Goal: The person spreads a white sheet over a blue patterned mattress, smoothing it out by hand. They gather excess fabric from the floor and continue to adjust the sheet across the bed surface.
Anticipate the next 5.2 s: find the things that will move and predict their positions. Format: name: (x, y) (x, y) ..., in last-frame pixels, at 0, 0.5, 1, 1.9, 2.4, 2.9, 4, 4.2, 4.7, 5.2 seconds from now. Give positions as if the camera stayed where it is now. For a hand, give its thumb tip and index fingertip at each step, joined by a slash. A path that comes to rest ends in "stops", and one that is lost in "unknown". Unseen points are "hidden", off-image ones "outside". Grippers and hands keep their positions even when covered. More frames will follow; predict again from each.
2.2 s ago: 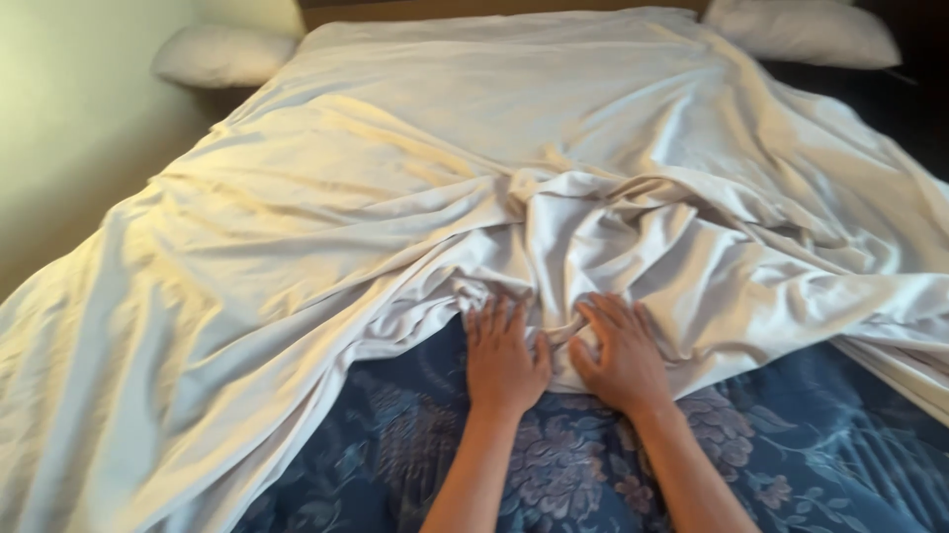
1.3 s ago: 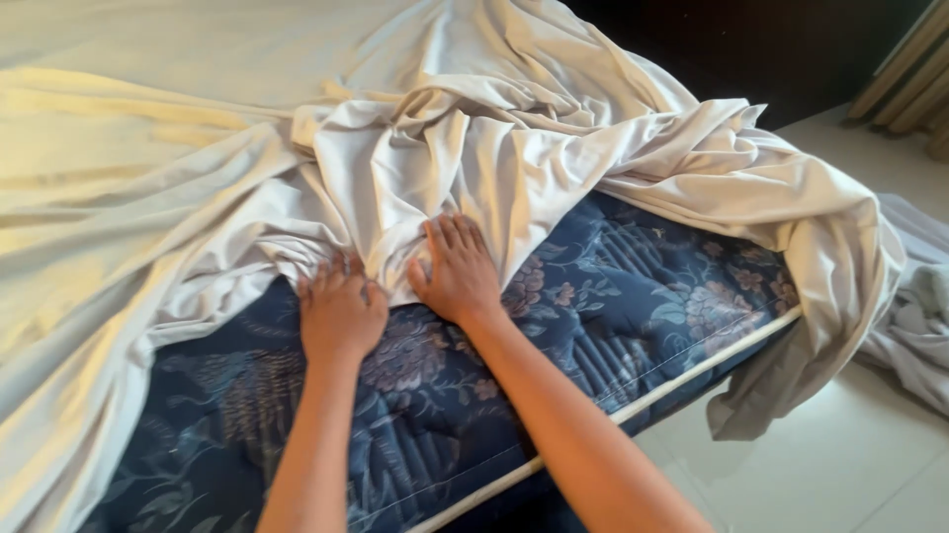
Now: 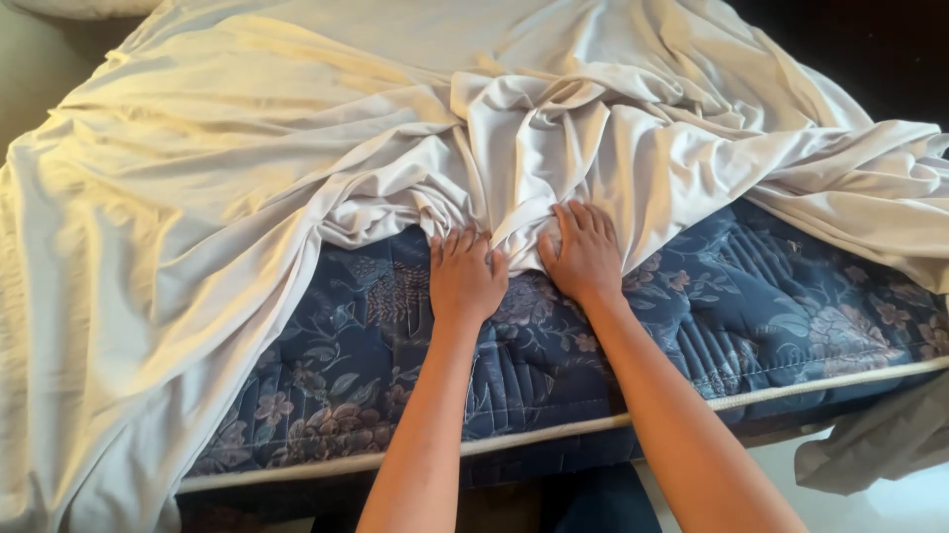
white bed sheet: (445, 86) (460, 132) (448, 108) (465, 76) (455, 90) (439, 99) (441, 98) (443, 99) (437, 94) (419, 95)
left hand: (498, 250)/(486, 231) (496, 250)/(485, 232) (497, 272)/(486, 251) (493, 241)/(476, 204) (501, 252)/(483, 217) (508, 270)/(483, 237) (475, 256)/(454, 219) (481, 266)/(456, 233) (480, 250)/(461, 245) (463, 247)/(442, 211)
right hand: (544, 233)/(562, 203) (544, 234)/(560, 207) (548, 258)/(564, 228) (552, 220)/(558, 193) (556, 233)/(562, 202) (561, 228)/(569, 205) (522, 235)/(523, 210) (528, 242)/(528, 218) (517, 222)/(531, 221) (515, 225)/(514, 201)

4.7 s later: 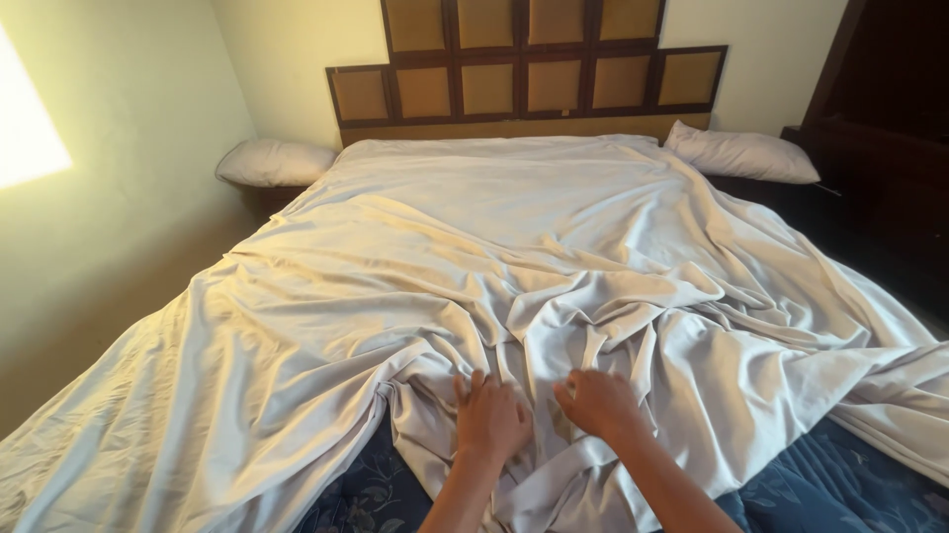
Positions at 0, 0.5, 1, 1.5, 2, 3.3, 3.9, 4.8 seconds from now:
left hand: (519, 413)/(502, 405) (504, 407)/(490, 370) (508, 418)/(491, 382) (514, 427)/(489, 391) (520, 413)/(510, 376) (520, 396)/(504, 353) (518, 409)/(504, 373) (508, 396)/(489, 353)
right hand: (556, 390)/(571, 389) (555, 392)/(556, 369) (558, 399)/(560, 376) (564, 402)/(566, 377) (543, 401)/(542, 375) (553, 390)/(555, 361) (553, 398)/(554, 370) (538, 386)/(544, 361)

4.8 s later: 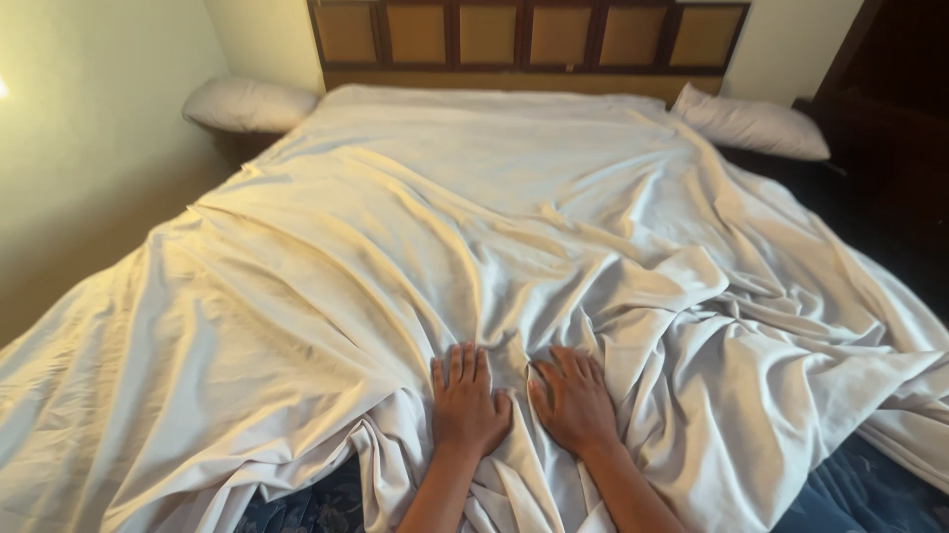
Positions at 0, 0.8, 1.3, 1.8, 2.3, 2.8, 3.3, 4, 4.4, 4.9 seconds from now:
white bed sheet: (482, 249) (477, 262) (475, 266) (477, 260) (473, 279) (474, 279) (477, 271) (472, 301) (483, 290) (483, 285)
left hand: (500, 390)/(481, 343) (503, 413)/(482, 372) (502, 416)/(481, 355) (506, 409)/(486, 363) (503, 433)/(481, 387) (513, 420)/(486, 381) (528, 425)/(514, 385) (520, 465)/(510, 412) (562, 436)/(539, 394) (577, 447)/(557, 391)
right hand: (534, 382)/(541, 354) (543, 407)/(546, 378) (543, 400)/(550, 360) (528, 411)/(528, 375) (535, 435)/(536, 394) (547, 409)/(552, 370) (560, 408)/(561, 375) (571, 455)/(576, 414) (606, 405)/(606, 377) (621, 421)/(622, 384)

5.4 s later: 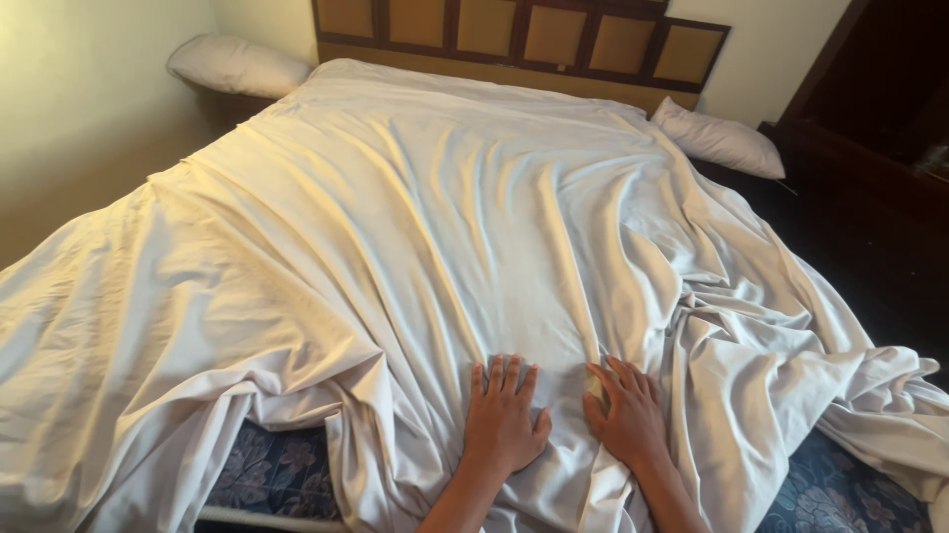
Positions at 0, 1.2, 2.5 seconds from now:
white bed sheet: (474, 266) (476, 250) (520, 256)
left hand: (544, 411)/(529, 365) (544, 373)/(527, 331) (542, 383)/(534, 345)
right hand: (588, 397)/(592, 364) (602, 362)/(610, 339) (611, 372)/(618, 352)

